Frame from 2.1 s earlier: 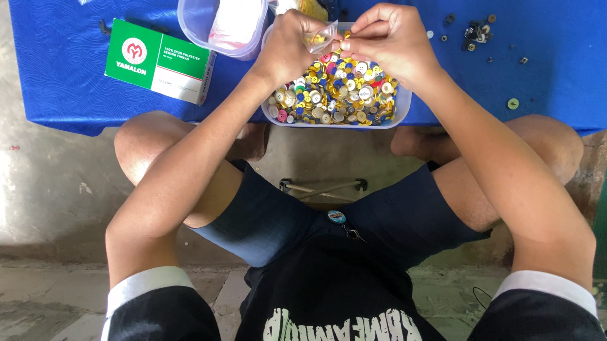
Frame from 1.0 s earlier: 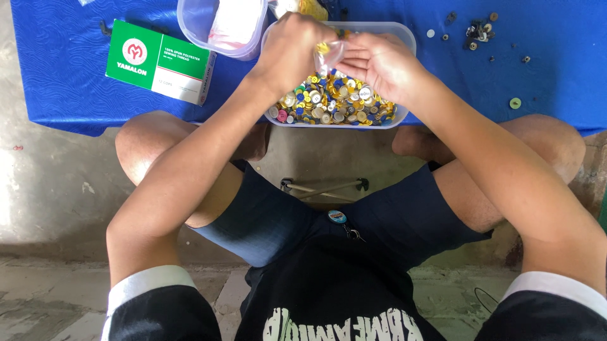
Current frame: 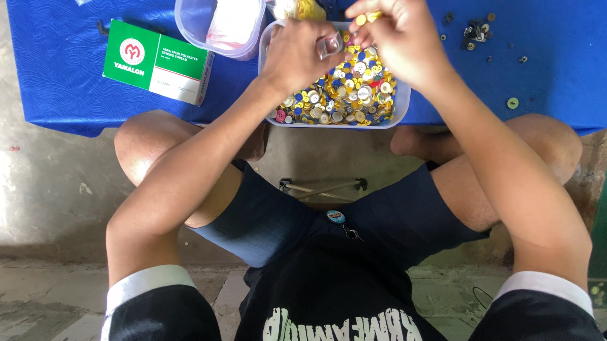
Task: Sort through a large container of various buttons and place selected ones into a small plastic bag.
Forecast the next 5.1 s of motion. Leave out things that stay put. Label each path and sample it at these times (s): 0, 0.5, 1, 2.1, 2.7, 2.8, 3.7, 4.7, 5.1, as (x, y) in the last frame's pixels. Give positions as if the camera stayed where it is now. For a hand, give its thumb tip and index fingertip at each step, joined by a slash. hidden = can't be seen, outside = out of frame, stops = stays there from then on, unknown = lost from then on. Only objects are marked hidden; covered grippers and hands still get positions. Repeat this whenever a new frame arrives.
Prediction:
small clear plastic bag: (329, 45) (332, 48) (333, 54) (316, 25) (335, 22) (333, 25) (326, 39) (323, 37) (322, 36)
few yellow buttons: (367, 17) (348, 49) hidden hidden hidden hidden hidden hidden hidden
left hand: (348, 56)/(334, 56) (350, 56)/(339, 59) (350, 65)/(345, 74) (323, 38)/(316, 14) (341, 35)/(330, 29) (339, 39)/(326, 30) (328, 50)/(324, 35) (346, 37)/(343, 42) (345, 34)/(341, 49)
right hand: (378, 24)/(349, 15) (348, 40)/(336, 26) (342, 35)/(340, 26) (316, 106)/(299, 76) (311, 117)/(296, 99) (322, 106)/(310, 97) (351, 88)/(351, 87) (348, 46)/(349, 38) (347, 46)/(348, 40)

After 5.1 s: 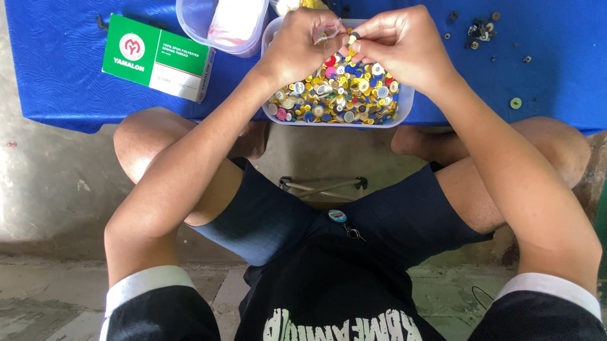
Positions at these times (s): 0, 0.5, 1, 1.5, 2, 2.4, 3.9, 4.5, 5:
small clear plastic bag: (326, 34) (329, 35) (329, 33) (330, 34) (334, 43) (335, 44) (329, 49) stops
left hand: (350, 33)/(345, 48) (352, 39)/(346, 48) (351, 36)/(345, 47) (361, 43)/(354, 44) (368, 63)/(358, 58) (352, 65)/(347, 52) (321, 60)/(327, 54) (329, 63)/(331, 52) (332, 61)/(334, 47)
right hand: (351, 45)/(352, 39) (347, 46)/(349, 34) (365, 33)/(356, 30) (353, 44)/(353, 33) (346, 44)/(345, 40) (344, 58)/(339, 41) (352, 71)/(347, 59) (346, 71)/(345, 58) (352, 62)/(351, 67)

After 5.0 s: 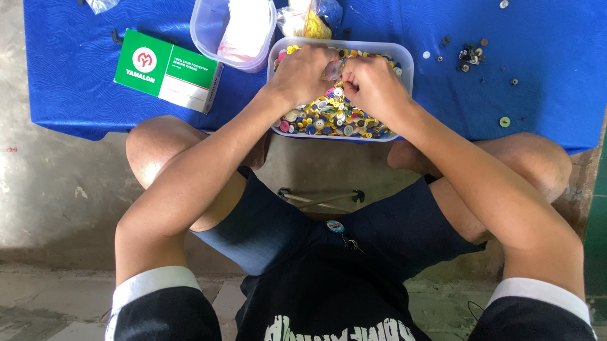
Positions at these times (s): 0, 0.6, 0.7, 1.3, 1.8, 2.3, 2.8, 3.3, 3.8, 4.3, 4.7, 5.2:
small clear plastic bag: (333, 70) (335, 61) (335, 62) (333, 48) (331, 61) (333, 68) (334, 70) (329, 68) (330, 58) (328, 56) (329, 56) (332, 60)
small yellow button: hidden hidden hidden hidden hidden hidden (342, 71) (340, 67) (345, 58) stops
left hand: (332, 79)/(334, 67) (355, 73)/(336, 69) (360, 79)/(337, 69) (351, 47)/(333, 57) (330, 63)/(330, 61) (329, 65)/(338, 66) (329, 66)/(330, 72) (333, 70)/(342, 66) (342, 62)/(347, 63) (340, 57)/(342, 63) (338, 59)/(342, 68) (349, 66)/(348, 50)
right hand: (351, 81)/(349, 86) (355, 50)/(364, 47) (353, 51)/(362, 47) (358, 47)/(358, 46) (351, 85)/(352, 64) (345, 80)/(344, 68) (343, 74)/(342, 71) (339, 76)/(342, 67) (349, 64)/(345, 59) (349, 64)/(348, 52) (347, 59)/(343, 45) (348, 64)/(345, 60)

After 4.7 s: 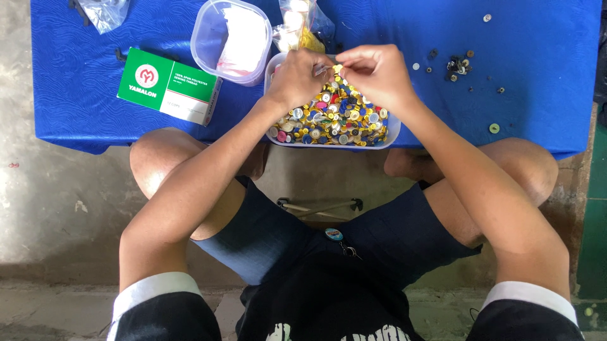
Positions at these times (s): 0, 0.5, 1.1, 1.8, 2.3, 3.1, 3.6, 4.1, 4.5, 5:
small clear plastic bag: (322, 69) (325, 72) (326, 76) (321, 57) (311, 76) (317, 89) (312, 82) (318, 97) stops
left hand: (331, 71)/(334, 80) (341, 78)/(339, 63) (341, 86)/(330, 81) (329, 60)/(326, 64) (313, 80)/(305, 87) (317, 102)/(313, 97) (302, 84)/(300, 90) (317, 111)/(313, 103) (303, 92)/(307, 91) (305, 116)/(306, 99)
right hand: (338, 71)/(335, 58) (340, 76)/(337, 72) (333, 76)/(327, 70) (351, 51)/(349, 51) (334, 92)/(329, 89) (337, 109)/(336, 116) (333, 99)/(323, 94) (341, 101)/(336, 107) (331, 107)/(331, 110) (322, 110)/(318, 112)

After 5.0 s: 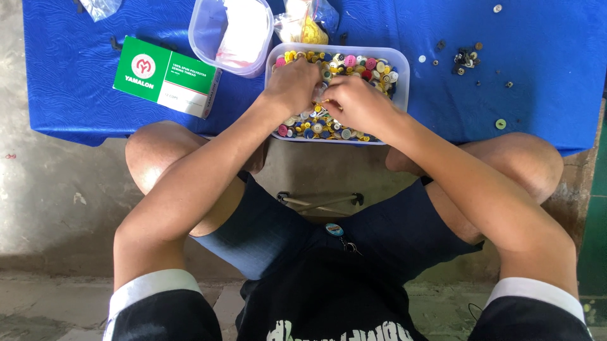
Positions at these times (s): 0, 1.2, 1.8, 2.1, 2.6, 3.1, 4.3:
small clear plastic bag: (320, 91) (314, 87) (325, 99) (329, 102) (325, 94) (324, 86) (327, 58)
few yellow buttons: hidden hidden hidden hidden (340, 102) (342, 95) (351, 54)
left hand: (308, 109)/(310, 91) (312, 105)/(306, 96) (324, 108)/(314, 104) (321, 109)/(319, 100) (330, 107)/(320, 98) (326, 96)/(309, 89) (347, 56)/(352, 50)
right hand: (326, 103)/(322, 105) (327, 105)/(320, 104) (342, 103)/(345, 113) (335, 107)/(336, 107) (335, 112)/(333, 104) (331, 103)/(333, 98) (352, 58)/(347, 48)

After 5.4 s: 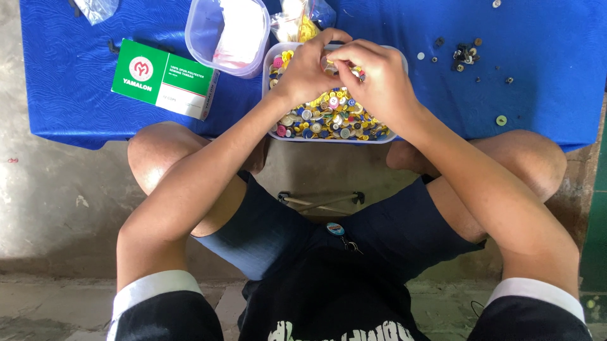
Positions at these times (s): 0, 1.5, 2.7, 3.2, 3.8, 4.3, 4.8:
small clear plastic bag: (329, 64) (323, 74) (325, 87) (325, 90) (322, 77) (329, 66) (331, 58)
few yellow buttons: hidden hidden hidden hidden (329, 78) (343, 64) (355, 52)
left hand: (355, 76)/(354, 44) (322, 74)/(320, 79) (317, 90)/(324, 89) (314, 88)/(318, 91) (324, 85)/(326, 79) (332, 64)/(331, 66) (341, 52)/(354, 42)
right hand: (336, 59)/(331, 57) (341, 78)/(345, 92) (334, 94)/(336, 97) (336, 92)/(342, 98) (329, 94)/(324, 88) (347, 62)/(334, 61) (357, 55)/(344, 41)

